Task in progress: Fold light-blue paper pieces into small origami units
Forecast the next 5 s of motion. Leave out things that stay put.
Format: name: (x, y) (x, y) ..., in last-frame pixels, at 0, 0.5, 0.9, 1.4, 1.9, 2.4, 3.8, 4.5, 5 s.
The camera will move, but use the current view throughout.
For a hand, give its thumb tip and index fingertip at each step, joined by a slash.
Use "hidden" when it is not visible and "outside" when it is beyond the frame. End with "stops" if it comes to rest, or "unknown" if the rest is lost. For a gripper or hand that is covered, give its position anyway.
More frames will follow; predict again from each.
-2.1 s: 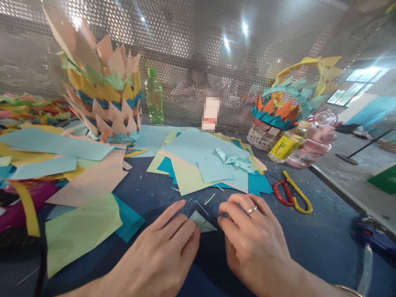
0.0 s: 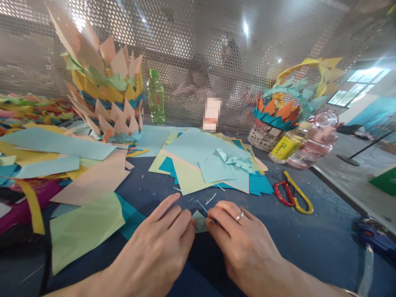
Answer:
small folded light-blue paper triangle: (199, 222) (200, 220) (198, 220) (199, 221) (200, 221) (204, 223) (198, 225) (245, 162) hidden
left hand: (181, 237)/(193, 233) (194, 247)/(200, 243) (188, 244)/(195, 247) (187, 243)/(195, 242) (180, 241)/(196, 240) (184, 239)/(199, 239) (193, 222)/(194, 225) (185, 215)/(193, 211) (183, 215)/(192, 213)
right hand: (221, 232)/(208, 228) (220, 234)/(208, 229) (218, 236)/(205, 231) (221, 237)/(206, 230) (221, 234)/(206, 228) (232, 228)/(224, 230) (209, 228)/(207, 228) (250, 164)/(250, 169) (249, 166)/(246, 163)

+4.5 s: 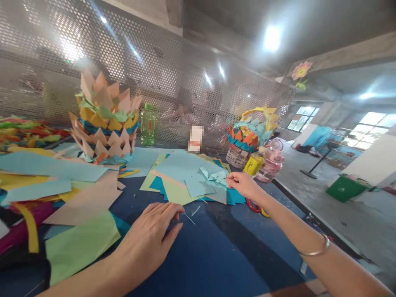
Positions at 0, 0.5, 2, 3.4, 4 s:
light-blue paper sheet: (200, 186) (200, 186) (167, 198) (173, 202) (177, 202)
left hand: (178, 222)/(183, 219) (175, 222)/(183, 222) (169, 194)/(169, 195) (175, 202)/(181, 206) (177, 204)/(180, 209)
right hand: (227, 181)/(227, 185) (225, 182)/(224, 180) (176, 212)/(166, 207) (177, 208)/(180, 203) (182, 201)/(188, 188)

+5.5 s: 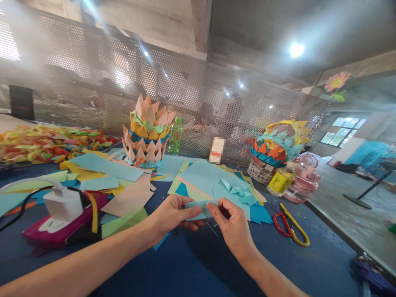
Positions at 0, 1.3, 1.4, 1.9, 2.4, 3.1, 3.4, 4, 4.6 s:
light-blue paper sheet: (200, 210) (201, 206) (202, 205) (200, 207) (202, 207) (199, 208) (187, 220) (188, 217) (186, 215)
scissors with red and yellow handles: (289, 223) (289, 223) (289, 223) (289, 223) (289, 223) (289, 223) (289, 223) (287, 223) (288, 200)
left hand: (206, 209)/(205, 214) (205, 214)/(201, 214) (203, 215)/(199, 215) (194, 217)/(192, 216) (192, 216)/(190, 219) (189, 217)/(197, 214) (199, 221)/(196, 219) (202, 211)/(199, 214) (200, 208)/(199, 214)
right hand: (210, 205)/(220, 218) (205, 212)/(209, 199) (206, 212)/(211, 198) (207, 213)/(210, 201) (208, 211)/(212, 201) (209, 213)/(212, 202) (198, 225)/(199, 206) (282, 216)/(285, 214) (279, 212)/(281, 198)

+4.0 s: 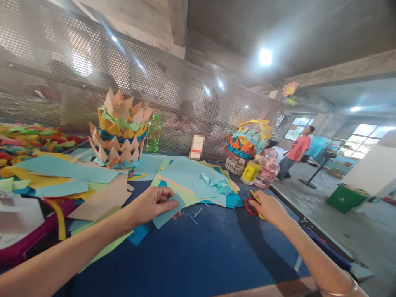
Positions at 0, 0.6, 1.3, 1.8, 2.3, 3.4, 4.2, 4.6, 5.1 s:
light-blue paper sheet: (168, 211) (166, 209) (161, 204) (160, 205) (158, 206) stops
scissors with red and yellow handles: (254, 205) (254, 186) (195, 209) (192, 211) (190, 211) (191, 213) (191, 215) stops
left hand: (181, 204)/(179, 207) (179, 201)/(179, 207) (175, 191)/(174, 197) (174, 191)/(176, 197) (174, 193)/(173, 199) (174, 194)/(174, 200) (175, 195)/(174, 203) stops
right hand: (251, 200)/(253, 198) (247, 197)/(250, 186) (190, 211)/(192, 210) (186, 215)/(188, 217) (188, 215)/(186, 218) (185, 220)/(185, 220) (182, 222)/(188, 222) (182, 222)/(191, 221) (181, 226)/(194, 222)

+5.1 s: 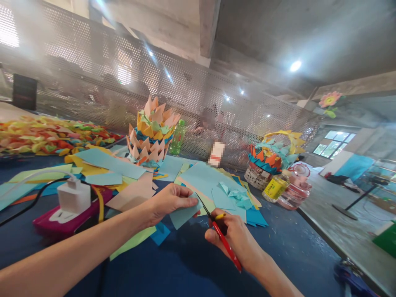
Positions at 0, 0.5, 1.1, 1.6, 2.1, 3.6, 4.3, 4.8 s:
scissors with red and yellow handles: (217, 227) (217, 227) (217, 228) (217, 229) (217, 230) (295, 245) stops
right hand: (204, 234)/(216, 232) (204, 233)/(214, 233) (208, 234)/(212, 235) (206, 234)/(211, 237) (201, 236)/(216, 237) (240, 212)/(239, 215) (222, 214)/(217, 217) (200, 208)/(204, 215)

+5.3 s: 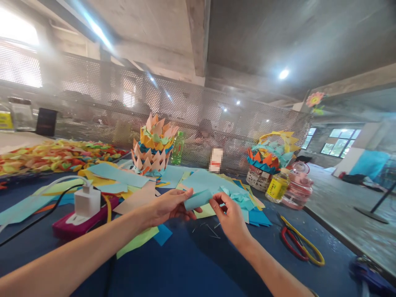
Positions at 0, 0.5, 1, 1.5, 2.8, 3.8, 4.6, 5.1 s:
light-blue paper sheet: (198, 200) (198, 199) (199, 203) (202, 200) (201, 200) (202, 198) (204, 197) (205, 195)
left hand: (195, 189)/(200, 204) (195, 190)/(199, 204) (194, 189)/(198, 203) (203, 207)/(206, 201) (202, 218)/(206, 208) (202, 217)/(203, 209) (205, 213)/(200, 219) (204, 204)/(201, 216)
right hand: (212, 200)/(211, 204) (212, 206)/(209, 196) (207, 214)/(200, 212) (209, 213)/(201, 215) (204, 210)/(208, 213) (203, 208)/(205, 216) (205, 207)/(212, 216) (207, 205)/(209, 211)

